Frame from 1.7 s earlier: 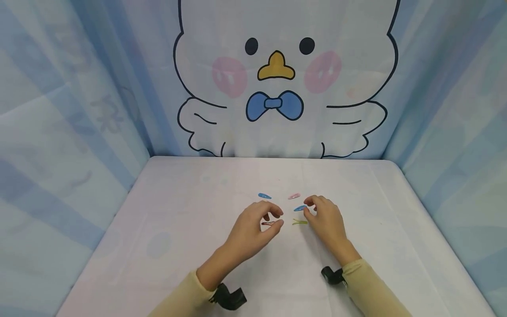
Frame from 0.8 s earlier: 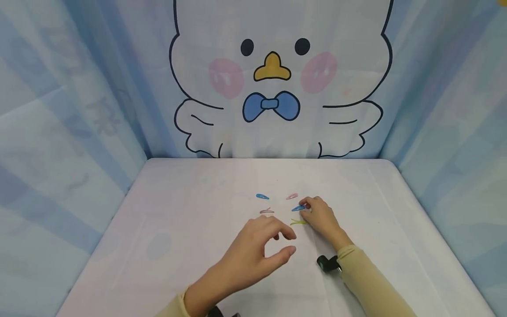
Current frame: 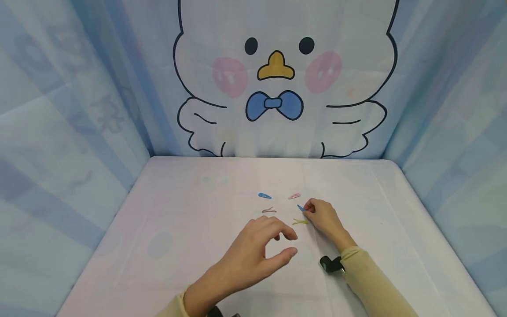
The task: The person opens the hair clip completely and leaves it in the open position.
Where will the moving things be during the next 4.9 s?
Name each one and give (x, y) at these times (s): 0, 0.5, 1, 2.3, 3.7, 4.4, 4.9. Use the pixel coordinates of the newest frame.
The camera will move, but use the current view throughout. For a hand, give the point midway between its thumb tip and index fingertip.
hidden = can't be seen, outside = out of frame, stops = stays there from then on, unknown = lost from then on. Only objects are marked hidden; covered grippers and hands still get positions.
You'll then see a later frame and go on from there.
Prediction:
blue hair clip: (302, 209) (299, 209) (293, 211) (295, 229) (294, 226) (294, 225) (296, 216)
left hand: (296, 243) (293, 238) (292, 232) (287, 228) (283, 228) stops
right hand: (306, 211) (303, 212) (299, 215) (303, 229) (300, 227) (302, 224) (302, 214)

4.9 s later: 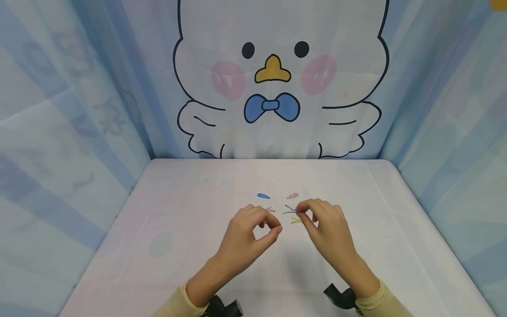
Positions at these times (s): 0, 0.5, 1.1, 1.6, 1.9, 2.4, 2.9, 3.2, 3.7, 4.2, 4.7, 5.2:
left hand: (280, 227) (280, 228) (279, 226) (279, 225) (277, 222) (271, 210) (267, 205) (264, 197) stops
right hand: (299, 211) (300, 206) (300, 208) (301, 210) (300, 209) (295, 211) (296, 218) (299, 232) (310, 264) (311, 267) (310, 265) (313, 259)

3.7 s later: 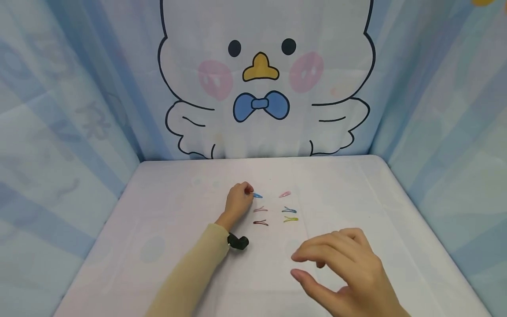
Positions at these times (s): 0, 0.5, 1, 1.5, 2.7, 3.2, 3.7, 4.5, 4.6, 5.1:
blue hair clip: (257, 195) (257, 195) (256, 195) (256, 196) (280, 227) (279, 229) (278, 221) stops
left hand: (254, 193) (255, 194) (254, 195) (256, 196) (276, 227) (274, 228) (273, 224) stops
right hand: (295, 265) (296, 268) (295, 265) (299, 259) (288, 227) (291, 230) (291, 224) (294, 224) stops

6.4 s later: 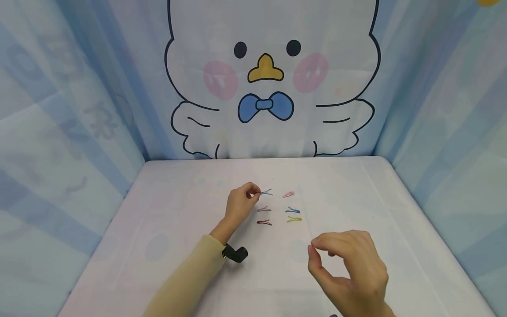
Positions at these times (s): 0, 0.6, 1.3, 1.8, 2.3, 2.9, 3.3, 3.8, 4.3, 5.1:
left hand: (261, 192) (260, 196) (260, 198) (259, 199) (265, 208) (276, 231) (285, 252) (283, 254) (277, 246) (277, 230)
right hand: (317, 244) (318, 245) (321, 224) (311, 206) (303, 190) (297, 189) (294, 189) (293, 193) (294, 197) (291, 200)

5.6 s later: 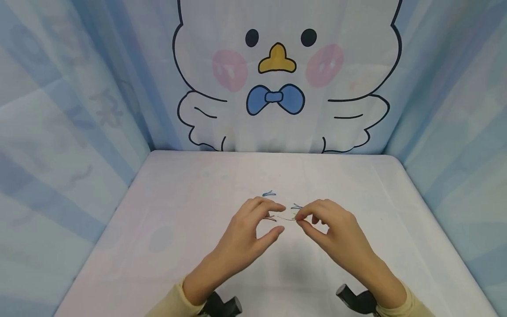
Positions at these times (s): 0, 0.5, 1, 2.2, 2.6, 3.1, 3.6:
pink hair clip: (288, 219) (295, 242) (295, 236) (294, 225) (290, 221) (290, 202) (294, 193)
left hand: (285, 219) (287, 236) (283, 231) (283, 227) (279, 226) (268, 225) (267, 224)
right hand: (299, 221) (305, 244) (303, 236) (301, 225) (298, 222) (298, 205) (301, 193)

